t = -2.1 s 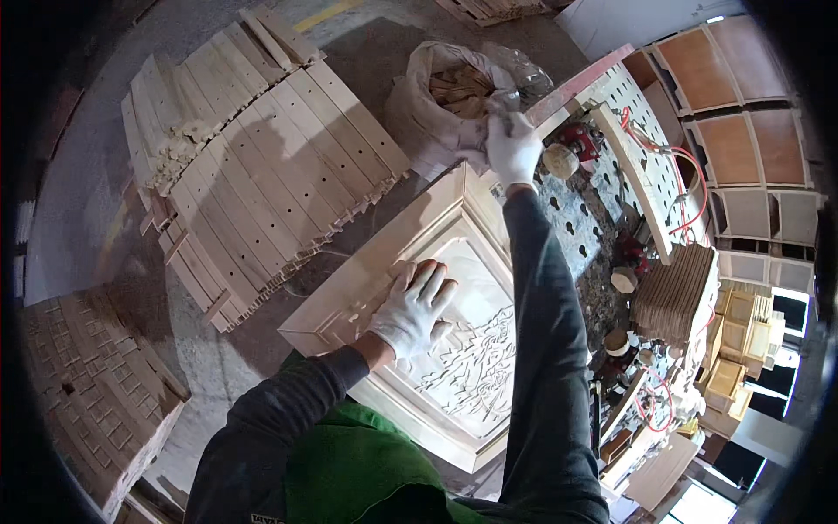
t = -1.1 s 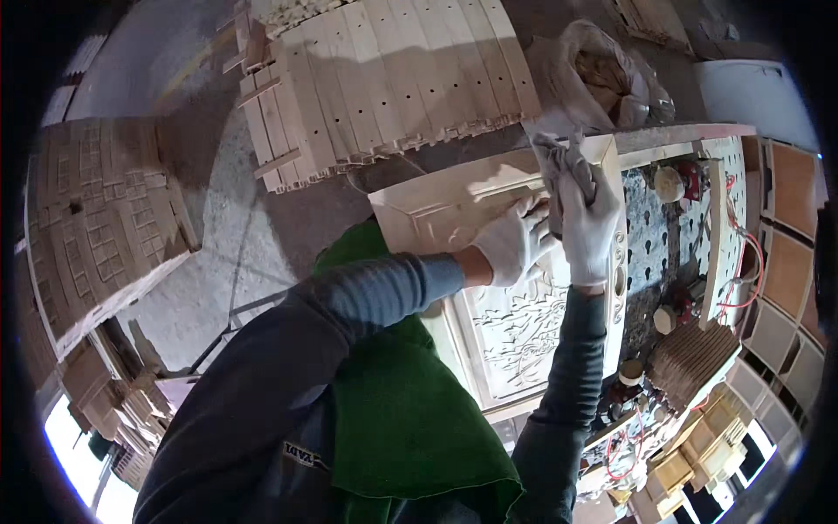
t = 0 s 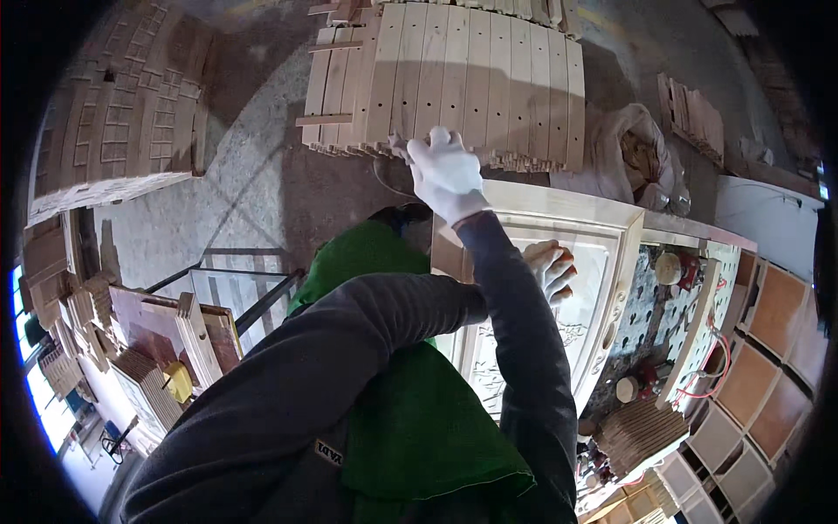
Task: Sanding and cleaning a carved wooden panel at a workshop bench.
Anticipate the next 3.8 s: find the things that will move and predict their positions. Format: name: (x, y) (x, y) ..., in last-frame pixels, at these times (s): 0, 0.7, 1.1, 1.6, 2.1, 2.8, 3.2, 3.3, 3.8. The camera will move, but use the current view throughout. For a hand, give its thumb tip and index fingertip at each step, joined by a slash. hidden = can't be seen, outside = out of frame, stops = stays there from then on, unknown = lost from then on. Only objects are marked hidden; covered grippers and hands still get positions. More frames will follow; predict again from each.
crumpled grey cloth rag: (416, 147) (440, 159) (446, 167) (518, 134) (436, 167) (477, 111) (493, 181) (490, 201) (458, 167)
left hand: (542, 255)/(561, 254) (542, 260)/(566, 250) (546, 263)/(569, 253) (555, 302)/(571, 291) (552, 271)/(569, 262) (562, 265)/(580, 258) (555, 269)/(573, 262) (551, 268)/(569, 260) (544, 312)/(572, 282)
right hand: (422, 162)/(429, 156) (444, 197)/(442, 183) (459, 205)/(452, 187) (504, 150)/(508, 154) (441, 191)/(442, 177) (475, 123)/(482, 108) (491, 192)/(493, 177) (488, 218)/(481, 203) (447, 194)/(452, 190)

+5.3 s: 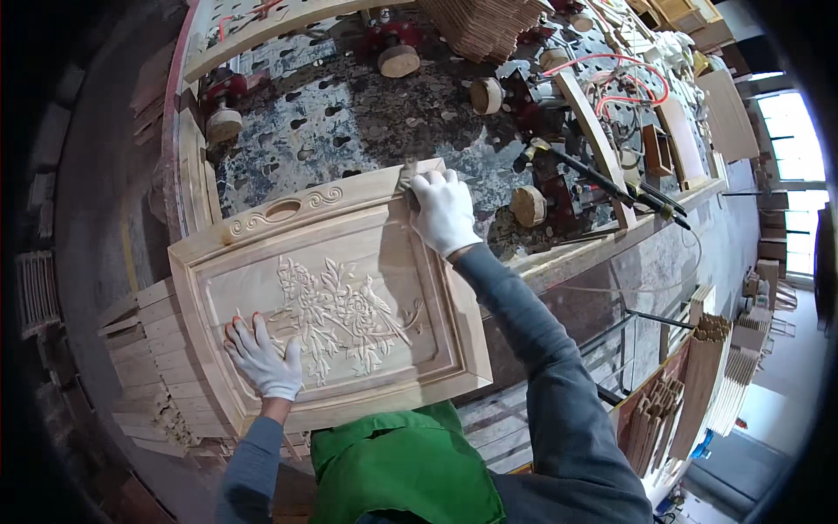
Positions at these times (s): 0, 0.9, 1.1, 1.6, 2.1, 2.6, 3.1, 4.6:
crumpled grey cloth rag: (416, 181) (476, 191) (429, 175) (479, 276) (520, 370) (508, 380) (502, 358) (483, 362)
left hand: (292, 341)/(253, 313) (291, 342)/(252, 315) (290, 341)/(250, 315) (278, 333)/(244, 310) (362, 325)/(342, 288) (393, 313)/(379, 275) stops
right hand: (417, 192)/(419, 183) (469, 200)/(493, 184) (424, 187)/(432, 171) (434, 132)/(445, 133) (514, 372)/(530, 357) (498, 390)/(504, 379) (494, 385)/(496, 376) (477, 368)/(488, 365)

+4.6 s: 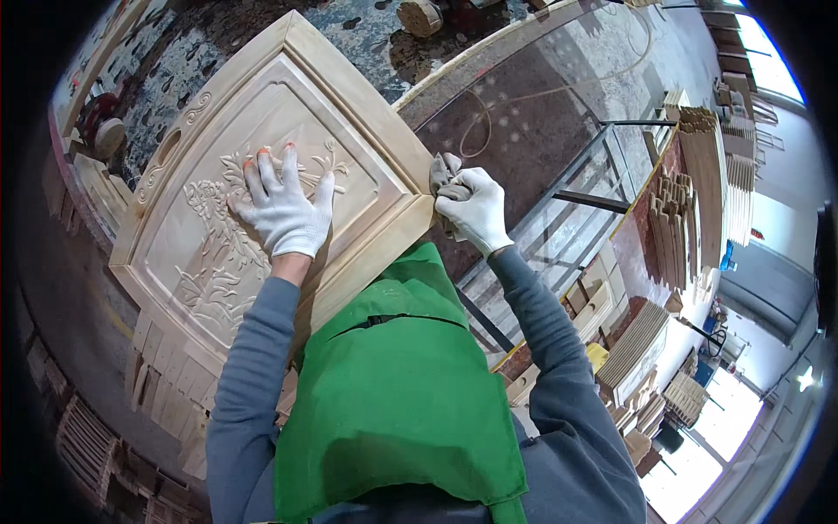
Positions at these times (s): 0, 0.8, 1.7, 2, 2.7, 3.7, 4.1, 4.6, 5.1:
crumpled grey cloth rag: (448, 187) (460, 194) (458, 195) (468, 202) (516, 233) (455, 204) (504, 203) (531, 214) (500, 218)
right hand: (443, 197)/(455, 188) (454, 193)/(460, 188) (449, 191)/(456, 187) (468, 192)/(471, 187) (509, 212)/(514, 198) (446, 190)/(458, 190) (506, 178)/(517, 176) (533, 205)/(538, 194) (499, 218)/(496, 212)

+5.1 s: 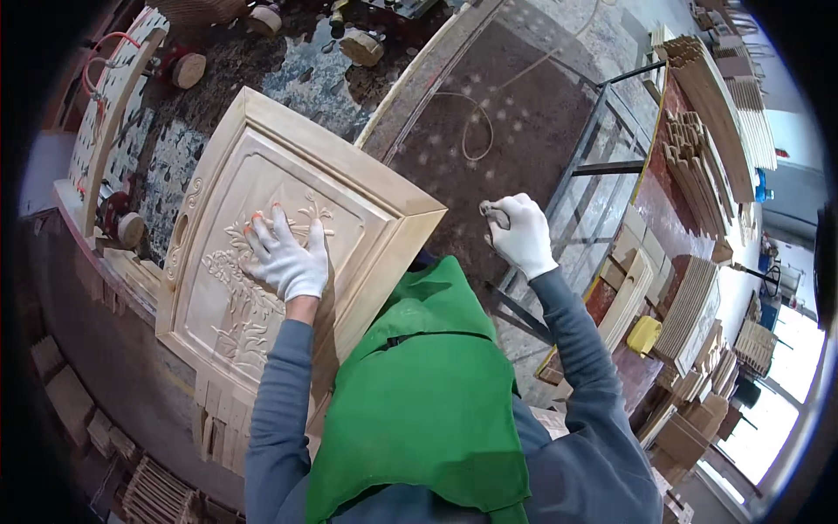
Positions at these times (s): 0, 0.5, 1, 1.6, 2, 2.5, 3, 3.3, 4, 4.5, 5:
carved wooden door panel: (264, 255) (264, 255) (264, 255) (264, 255) (264, 255) (264, 255) (264, 255) (264, 255) (264, 255) (280, 268) (254, 268)
crumpled grey cloth rag: (495, 216) (498, 228) (458, 216) (342, 186) (178, 332) (210, 189) (252, 111) (201, 121) (302, 16) (302, 16) hidden
left hand: (313, 225)/(272, 209) (303, 232)/(265, 212) (315, 240)/(273, 220) (321, 227)/(284, 213) (273, 286)/(251, 295) (270, 293)/(233, 300) (268, 300)/(231, 307) (267, 302)/(232, 308) (264, 305)/(231, 310) (241, 374)/(250, 373) (212, 429)/(211, 418)
right hand: (494, 217)/(489, 212) (498, 209)/(499, 203) (447, 220)/(444, 211) (315, 192)/(306, 177) (183, 334)/(174, 335) (186, 197)/(188, 190) (234, 107)/(232, 110) (182, 119)/(188, 117) (322, 41)/(329, 41) (325, 134)/(341, 114) (326, 84)/(342, 89)

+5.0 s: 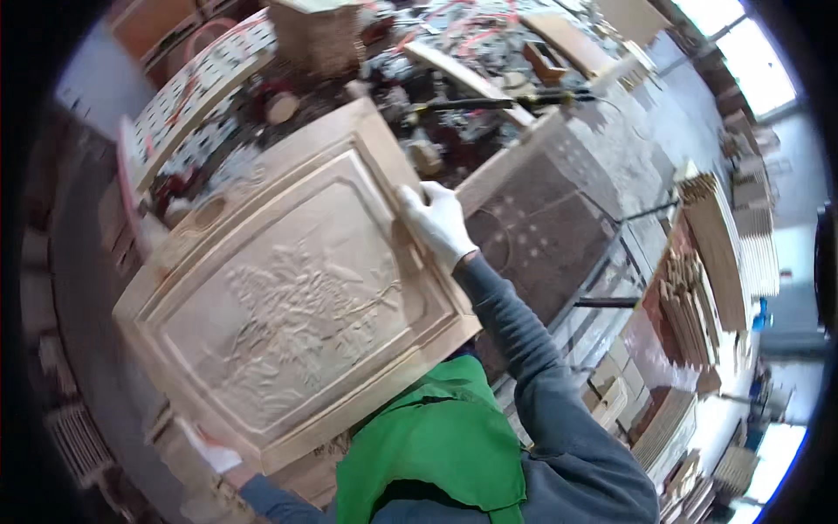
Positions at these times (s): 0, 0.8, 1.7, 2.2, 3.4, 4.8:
carved wooden door panel: (288, 308) (713, 148) (673, 73) (628, 28) (551, 37) (553, 44)
left hand: (184, 422)/(184, 413) (606, 190)/(613, 198) (646, 63)/(649, 65) (647, 30)/(629, 19) (592, 65)/(593, 67) (550, 49)/(527, 40)
right hand: (402, 188)/(410, 194) (795, 153)/(784, 147) (714, 110)/(705, 109) (649, 42)/(640, 45) (554, 16)/(551, 18) (571, 36)/(569, 33)

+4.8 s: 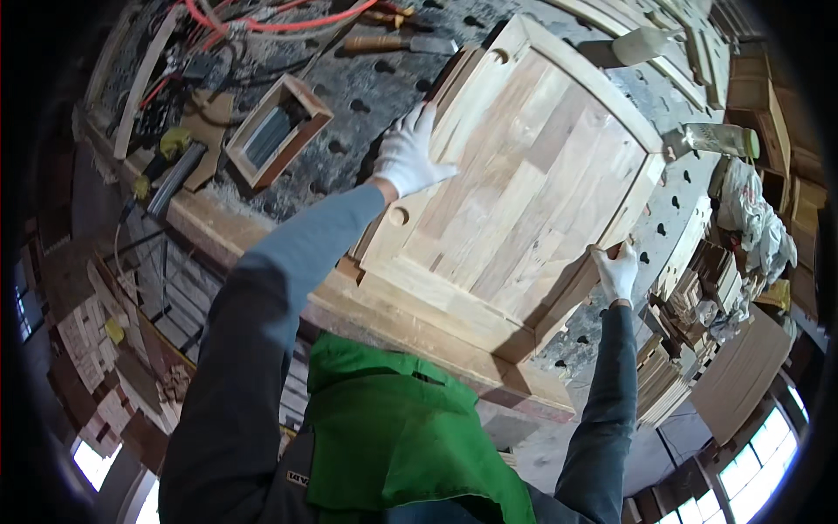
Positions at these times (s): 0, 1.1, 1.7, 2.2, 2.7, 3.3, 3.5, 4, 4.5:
carved wooden door panel: (521, 190) (513, 208) (524, 199) (518, 201) (520, 200) (526, 199) stops
left hand: (452, 168)/(425, 101) (445, 160)/(432, 95) (403, 238)/(415, 171) (412, 225)/(416, 169) (412, 229)/(413, 169) (425, 229)/(415, 170) (458, 242)/(444, 198) (430, 224)/(403, 199) (441, 228)/(404, 202)
right hand: (594, 248)/(610, 247) (572, 252)/(601, 258) (564, 271)/(586, 275) (569, 272)/(580, 277) (567, 273)/(582, 281) (567, 275)/(580, 282) (570, 274)/(580, 279) stops

